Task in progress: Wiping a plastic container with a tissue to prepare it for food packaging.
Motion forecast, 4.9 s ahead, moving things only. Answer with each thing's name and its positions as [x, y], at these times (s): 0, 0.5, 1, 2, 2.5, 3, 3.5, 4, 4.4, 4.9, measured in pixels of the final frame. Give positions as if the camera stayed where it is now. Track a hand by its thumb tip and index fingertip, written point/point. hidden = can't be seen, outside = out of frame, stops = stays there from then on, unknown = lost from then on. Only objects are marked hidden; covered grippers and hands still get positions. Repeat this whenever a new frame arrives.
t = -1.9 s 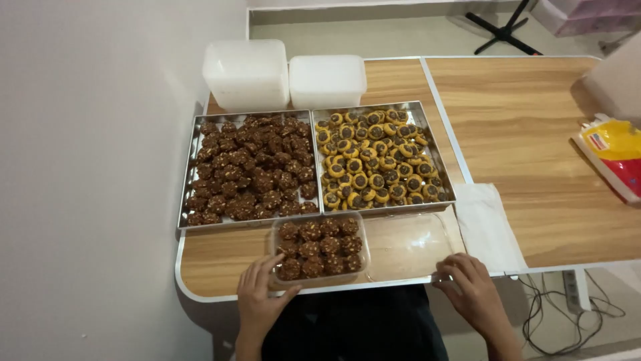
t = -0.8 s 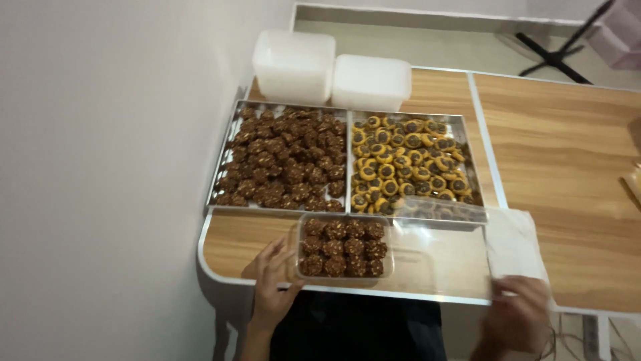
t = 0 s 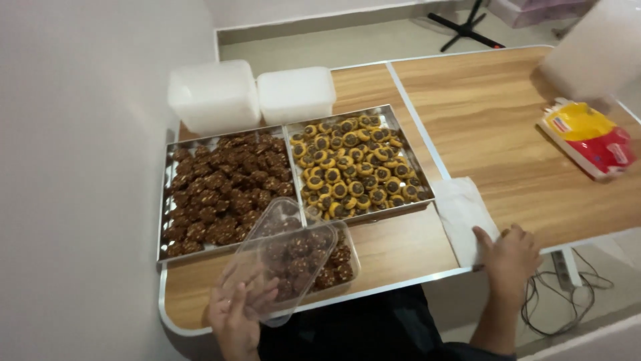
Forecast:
clear plastic lid: [281, 262] [308, 249] [330, 235] [322, 238] [321, 240] [284, 254] [275, 254] [297, 254] [312, 280] [295, 339]
white tissue: [466, 220] [494, 200] [301, 274] [298, 271] [302, 267] [313, 244] [377, 251] [401, 219] [393, 243] [362, 257]
left hand: [241, 285]/[236, 264] [292, 283]/[275, 285] [318, 294]/[314, 273] [316, 300]/[302, 268] [311, 307]/[303, 282] [300, 303]/[262, 269] [284, 300]/[249, 266] [296, 298]/[273, 267] [253, 289]/[261, 280] [311, 258]/[286, 208]
right hand: [477, 228]/[513, 231] [461, 228]/[477, 229] [325, 311]/[301, 297] [310, 328]/[300, 274] [326, 281]/[303, 269] [323, 268]/[315, 248] [395, 239]/[382, 213] [427, 215]/[410, 204] [404, 228]/[389, 223] [374, 226]/[360, 205]

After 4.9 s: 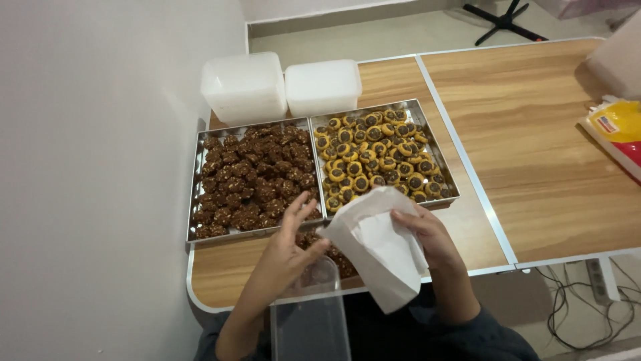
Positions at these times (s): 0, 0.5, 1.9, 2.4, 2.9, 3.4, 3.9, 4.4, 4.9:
clear plastic lid: [309, 316] [309, 305] [264, 310] [297, 278] [285, 284] [297, 270] [325, 215] [328, 182] [343, 184]
white tissue: [379, 245] [353, 232] [357, 230] [357, 202] [350, 201] [339, 171] [369, 154] [349, 173] [339, 180]
left hand: [328, 239]/[306, 191] [309, 231]/[318, 225] [293, 228]/[303, 220] [314, 198]/[316, 192] [318, 196]/[322, 186] [309, 178]/[307, 172] [294, 167]/[293, 167] [278, 153]/[285, 160] [295, 160]/[296, 164]
right hand: [392, 214]/[379, 193] [429, 218]/[386, 215] [413, 198]/[393, 216] [400, 168]/[379, 180] [387, 163]/[371, 170] [415, 175]/[346, 163] [393, 146]/[383, 138] [365, 165]/[363, 163] [348, 162]/[326, 163]

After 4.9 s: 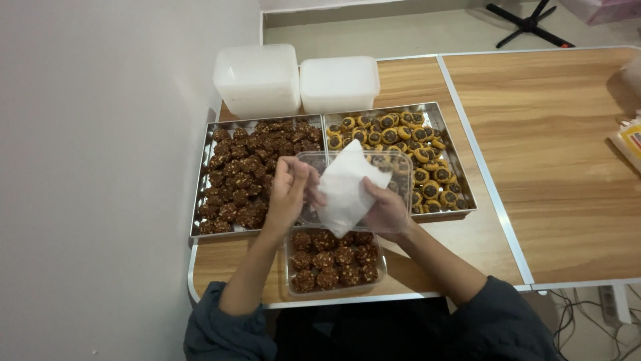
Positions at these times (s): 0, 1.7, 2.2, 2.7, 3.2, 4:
clear plastic lid: [353, 192] [353, 198] [342, 204] [316, 218] [394, 255] [442, 274]
white tissue: [349, 187] [442, 206] [347, 240] [335, 267] [499, 253] [577, 273]
left hand: [303, 163]/[303, 167] [317, 187]/[300, 183] [311, 234]/[317, 209] [282, 258]/[268, 244] [362, 292]/[352, 292] [399, 262]/[415, 242]
right hand: [359, 169]/[335, 167] [424, 227]/[424, 217] [337, 265]/[333, 233] [337, 289]/[322, 260] [519, 261]/[497, 245] [607, 279]/[595, 252]

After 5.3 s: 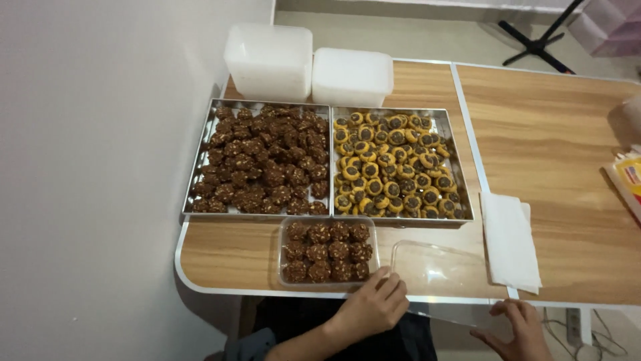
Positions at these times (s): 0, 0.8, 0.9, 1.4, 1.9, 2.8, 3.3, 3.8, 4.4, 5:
clear plastic lid: [446, 284] [359, 261] [338, 259] [327, 253] [330, 257] [337, 258] stops
left hand: [406, 296]/[401, 296] [307, 252]/[303, 239] [290, 237]/[285, 225] [282, 229]/[282, 220] [286, 231]/[286, 221] [336, 296]/[320, 224] stops
right hand: [476, 332]/[492, 311] [427, 249]/[434, 242] [392, 231]/[393, 223] [367, 224]/[367, 217] [369, 227]/[369, 221] [348, 302]/[354, 225] [351, 301]/[354, 225] stops

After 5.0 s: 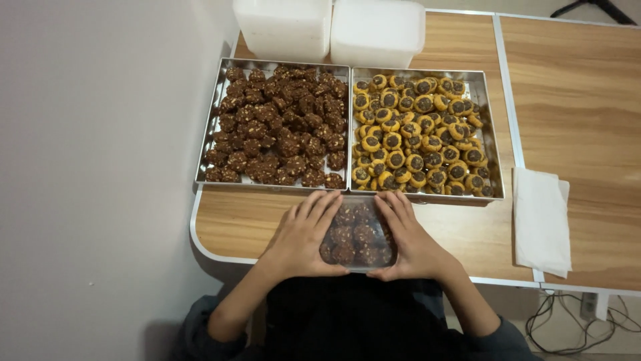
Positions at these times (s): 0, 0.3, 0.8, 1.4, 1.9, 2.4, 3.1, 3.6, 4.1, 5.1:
clear plastic lid: [356, 233] [356, 234] [353, 234] [353, 236] [352, 234] [348, 233] [353, 234] [365, 229] [418, 205] [493, 24]
clear container of chocolate cookies: [355, 235] [355, 235] [355, 235] [355, 235] [355, 235] [355, 235] [352, 235] [365, 232] [418, 208] [489, 34]
left hand: [348, 277]/[343, 198] [347, 279]/[342, 198] [341, 274]/[335, 199] [328, 261]/[318, 196] [329, 265]/[307, 199] [329, 278]/[307, 200] [302, 240]/[301, 227] [313, 242]/[309, 237] [350, 226]/[346, 202] [335, 228]/[337, 221]
right hand: [370, 280]/[374, 199] [371, 282]/[374, 200] [375, 283]/[378, 200] [377, 281]/[384, 200] [377, 277]/[387, 201] [379, 276]/[385, 202] [410, 244]/[405, 221] [415, 252]/[409, 225] [468, 232]/[463, 214] [522, 50]/[523, 51]

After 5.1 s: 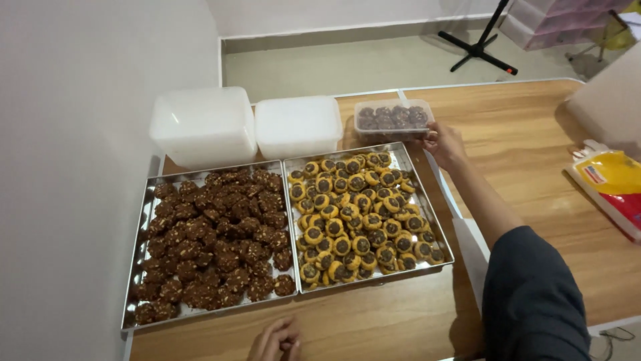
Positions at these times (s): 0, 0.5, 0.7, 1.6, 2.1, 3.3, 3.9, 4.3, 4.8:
clear plastic lid: [394, 114] [384, 116] [378, 119] [378, 116] [375, 131] stops
white tissue: [473, 256] [473, 256] [473, 256] [473, 256] [473, 256] [473, 256] [473, 256] [473, 256] [489, 273]
clear container of chocolate cookies: [394, 120] [385, 121] [378, 123] [378, 120] [375, 137] stops
empty clear plastic container: [202, 118] [202, 118] [202, 118] [202, 118] [202, 118] [211, 124] [211, 175] [300, 349] [325, 343]
left hand: [296, 342]/[297, 332] [296, 342]/[298, 331] [298, 342]/[299, 333] [291, 343]/[295, 341] [162, 228]/[159, 218] [151, 151]/[158, 149] [41, 216]/[86, 166] outside/[244, 341] outside/[273, 332]
right hand: [426, 126]/[428, 125] [419, 122]/[416, 127] [414, 125]/[411, 128] [413, 127]/[412, 130] [393, 109]/[388, 104] [243, 134]/[244, 134] [286, 224]/[277, 224] [412, 341]/[420, 329] [494, 283]/[506, 280]

